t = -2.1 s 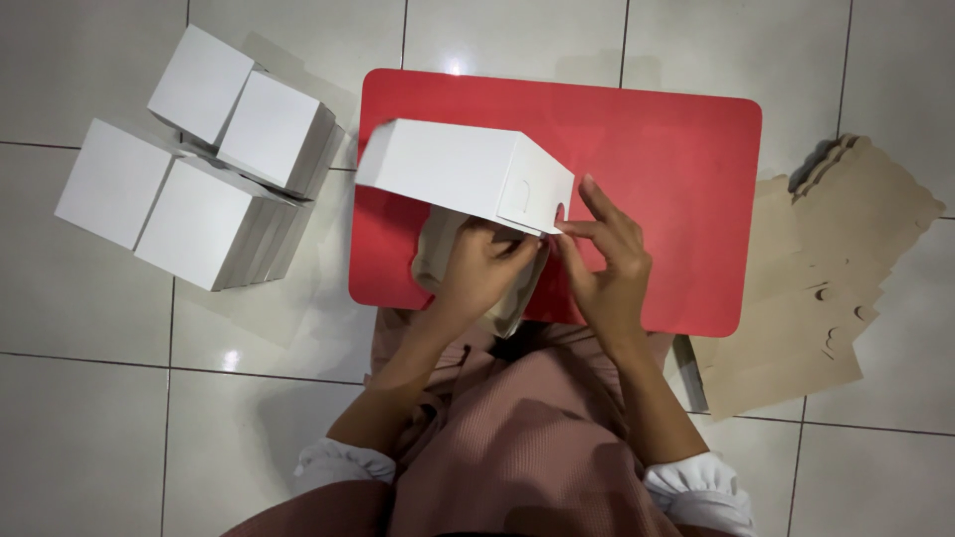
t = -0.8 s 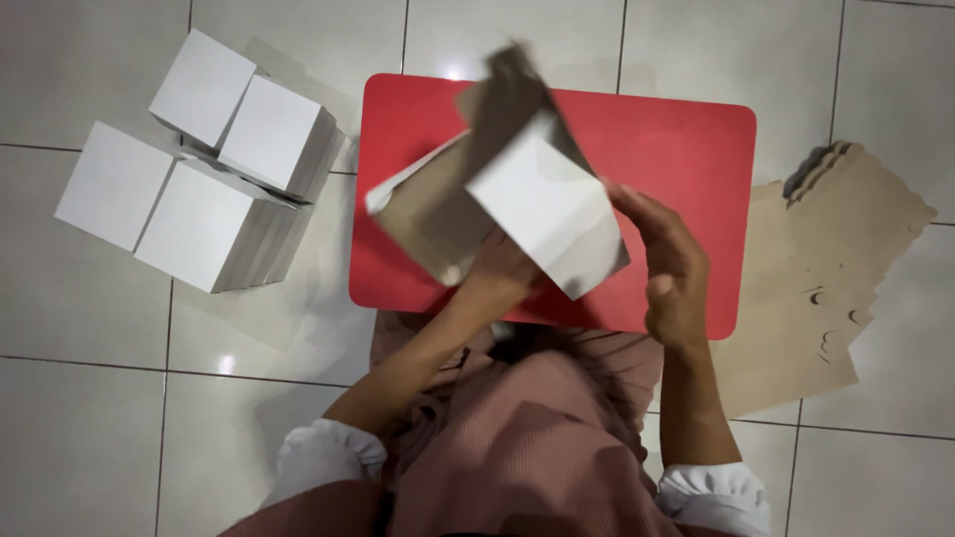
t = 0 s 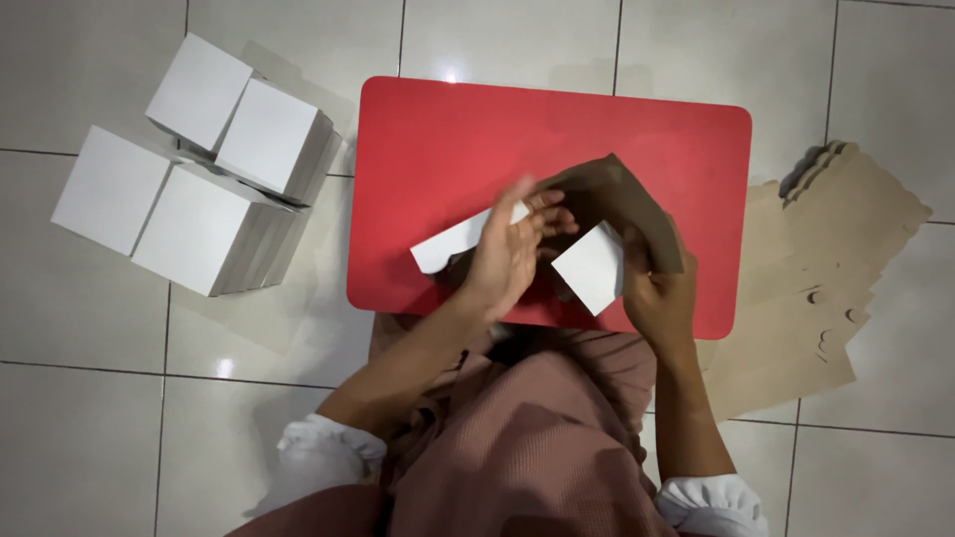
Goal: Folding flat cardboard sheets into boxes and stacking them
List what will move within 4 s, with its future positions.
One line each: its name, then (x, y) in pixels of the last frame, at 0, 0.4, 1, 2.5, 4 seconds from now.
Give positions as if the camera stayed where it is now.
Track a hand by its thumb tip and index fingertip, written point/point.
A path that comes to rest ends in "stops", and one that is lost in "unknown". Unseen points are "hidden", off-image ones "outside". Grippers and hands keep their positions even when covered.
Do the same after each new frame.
white folded cardboard box: (564, 236) (576, 227) (567, 231) (542, 238) (539, 235)
left hand: (514, 186)/(560, 194) (527, 181)/(532, 193) (550, 214)/(550, 212) (570, 229)/(545, 212) (565, 238)/(537, 213)
right hand: (633, 233)/(631, 204) (651, 228)/(647, 206) (652, 202)/(674, 191) (578, 222)/(593, 220) (572, 218)/(593, 213)

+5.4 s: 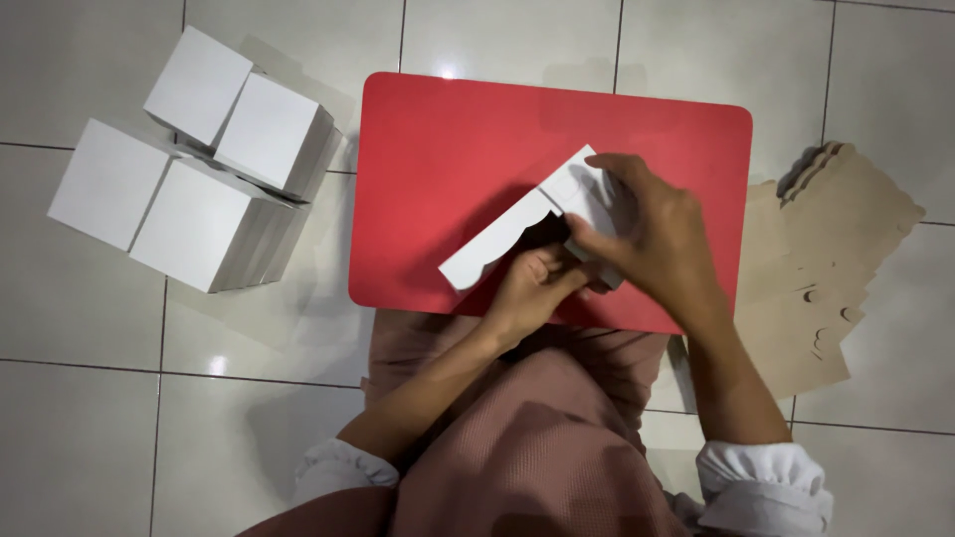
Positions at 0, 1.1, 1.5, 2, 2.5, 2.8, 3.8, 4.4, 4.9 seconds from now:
white folded cardboard box: (549, 216) (541, 216) (545, 202) (544, 195) (540, 186) (545, 178) (605, 254) (591, 220) (583, 205)
left hand: (597, 275)/(595, 271) (576, 250)/(568, 241) (584, 231)/(574, 216) (581, 225)/(571, 218) (558, 218)/(564, 214) (567, 239)/(558, 201) (574, 279)/(546, 171) (561, 243)/(535, 150) (586, 270)/(609, 191)
right hand: (565, 226)/(593, 164) (591, 246)/(607, 219) (606, 215)/(606, 217) (600, 211)/(602, 218) (587, 225)/(592, 227) (578, 233)/(592, 196) (608, 201)/(637, 154) (562, 312)/(575, 232) (642, 227)/(655, 200)

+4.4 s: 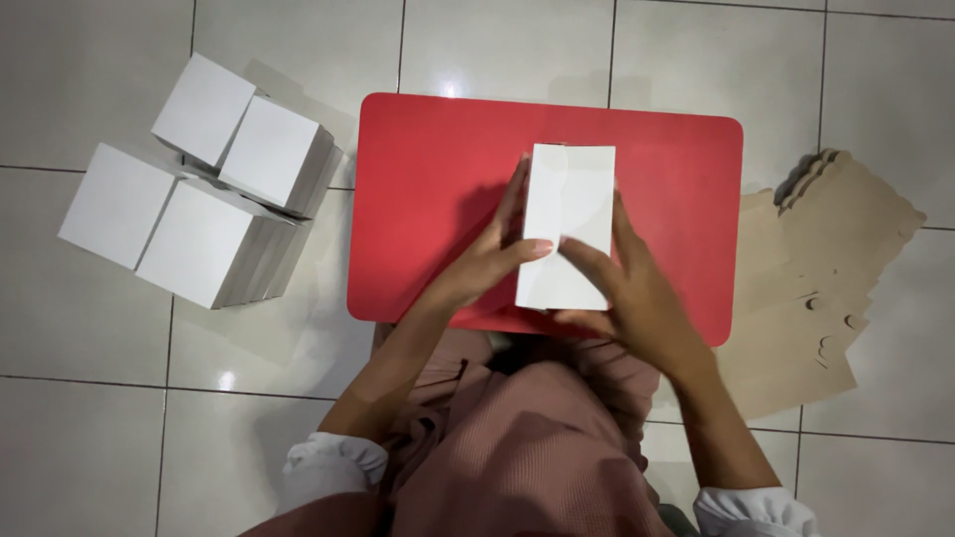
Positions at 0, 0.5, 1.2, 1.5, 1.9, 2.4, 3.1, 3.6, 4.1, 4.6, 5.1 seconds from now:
white folded cardboard box: (567, 227) (566, 212) (501, 249) (370, 195) (90, 147) (211, 129) (242, 142) stops
brown and white die-cut cardboard sheet: (803, 283) (803, 283) (803, 283) (803, 283) (803, 283) (803, 283) (803, 283) (803, 283) (803, 283) (893, 332) outside
left hand: (548, 249)/(522, 158) (576, 276)/(597, 197) (482, 300)/(464, 260) (401, 252)/(390, 226) (345, 180)/(219, 197) (376, 158)/(289, 180) (530, 260)/(517, 229) (664, 309)/(685, 290) (697, 253)/(702, 230) (705, 258)/(707, 251) outside
right hand: (550, 318)/(562, 239) (632, 233)/(645, 205) (589, 263)/(588, 240) (494, 189)/(504, 162) (314, 76)/(306, 41) (351, 81)/(332, 56) (504, 187)/(524, 132) (714, 264)/(731, 237) (748, 344)/(814, 322) (775, 349)/(820, 332) (878, 365)/(879, 350)

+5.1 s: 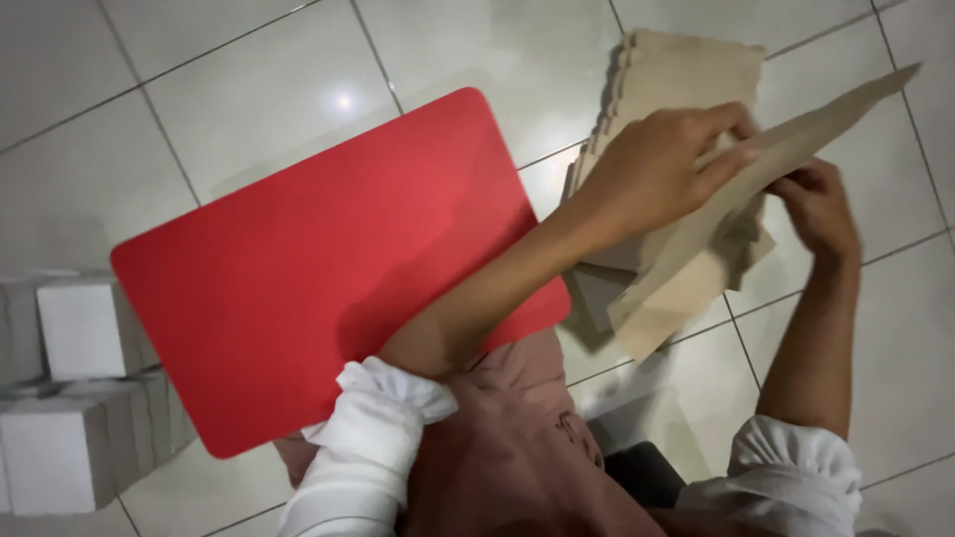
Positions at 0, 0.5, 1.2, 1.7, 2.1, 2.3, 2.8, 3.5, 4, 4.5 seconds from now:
brown and white die-cut cardboard sheet: (731, 209) (688, 179) (657, 222) (666, 234) (635, 176) (620, 181) (369, 201) (381, 197) (386, 175) (380, 171)
left hand: (745, 156)/(747, 148) (673, 241)/(669, 246) (641, 224)/(627, 223) (635, 285)/(622, 315) (572, 240)/(572, 231) (503, 147)/(513, 131) (260, 114)/(239, 114) (469, 352)/(448, 276) (428, 257)/(403, 232) (399, 248)/(372, 208)
right hand: (767, 185)/(763, 169) (804, 157)/(799, 144) (702, 234)/(731, 222) (705, 234)/(725, 232) (744, 211)/(738, 219) (718, 226)/(724, 196) (516, 246)/(512, 199) (497, 347)/(460, 272) (475, 236)/(467, 217) (470, 238)/(458, 190)

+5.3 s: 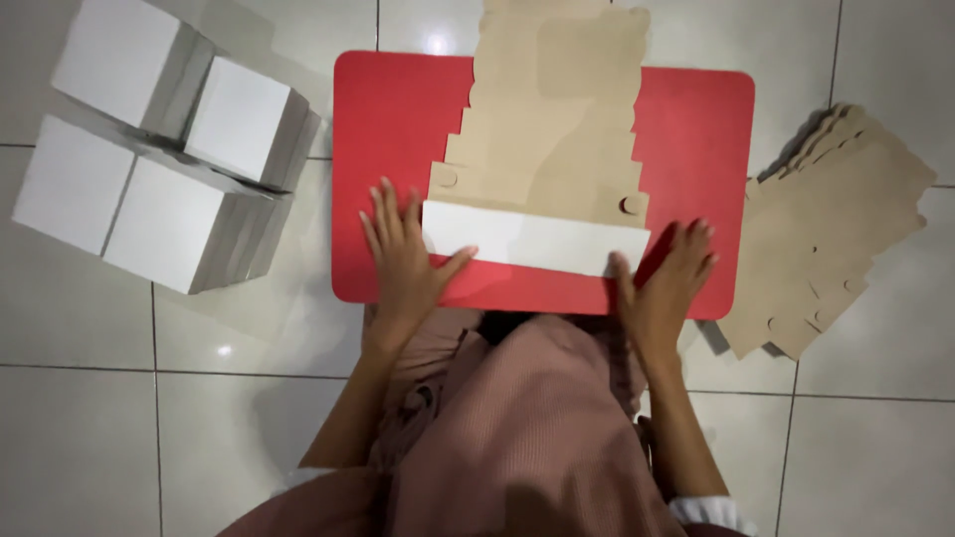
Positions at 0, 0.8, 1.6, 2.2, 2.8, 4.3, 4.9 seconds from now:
brown and white die-cut cardboard sheet: (548, 137) (551, 142) (557, 136) (554, 140) (555, 134) (554, 136) (556, 161)
left hand: (481, 249)/(414, 192) (485, 267)/(500, 245) (541, 317)/(537, 221) (399, 205)/(394, 164) (547, 301)/(527, 185) (488, 188)/(490, 187) (479, 257)/(489, 161)
right hand: (607, 255)/(680, 223) (618, 303)/(641, 242) (526, 297)/(575, 215) (715, 211)/(722, 179) (595, 233)/(639, 178) (644, 190)/(618, 179) (634, 277)/(629, 196)

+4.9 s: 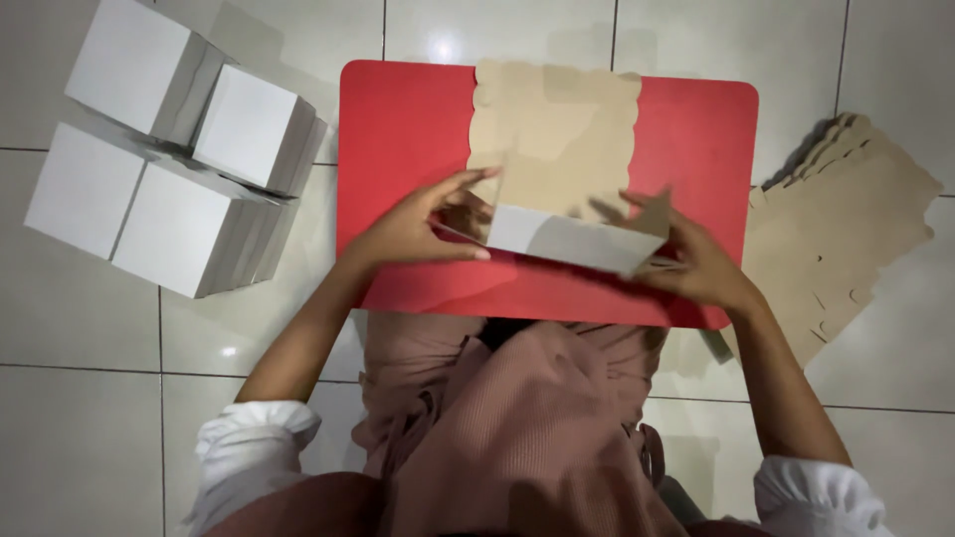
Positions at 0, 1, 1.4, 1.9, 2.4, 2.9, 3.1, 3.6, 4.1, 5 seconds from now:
brown and white die-cut cardboard sheet: (558, 172) (541, 183) (540, 183) (542, 190) (545, 189) (545, 201) (547, 202) (548, 190) (582, 103) (536, 201)
left hand: (482, 265)/(492, 171) (486, 196)/(474, 149) (494, 198)/(468, 150) (533, 215)/(525, 166) (502, 169)/(530, 99) (522, 181)/(519, 129) (499, 169)/(496, 122) (514, 166)/(466, 105) (375, 123)/(438, 123) (534, 205)/(531, 170)
right hand: (636, 286)/(630, 206) (605, 183)/(657, 148) (582, 202)/(600, 159) (534, 225)/(532, 181) (547, 166)/(575, 91) (574, 176)/(583, 136) (595, 171)/(609, 128) (595, 110)/(584, 107) (675, 55)/(682, 45) (600, 173)/(585, 148)

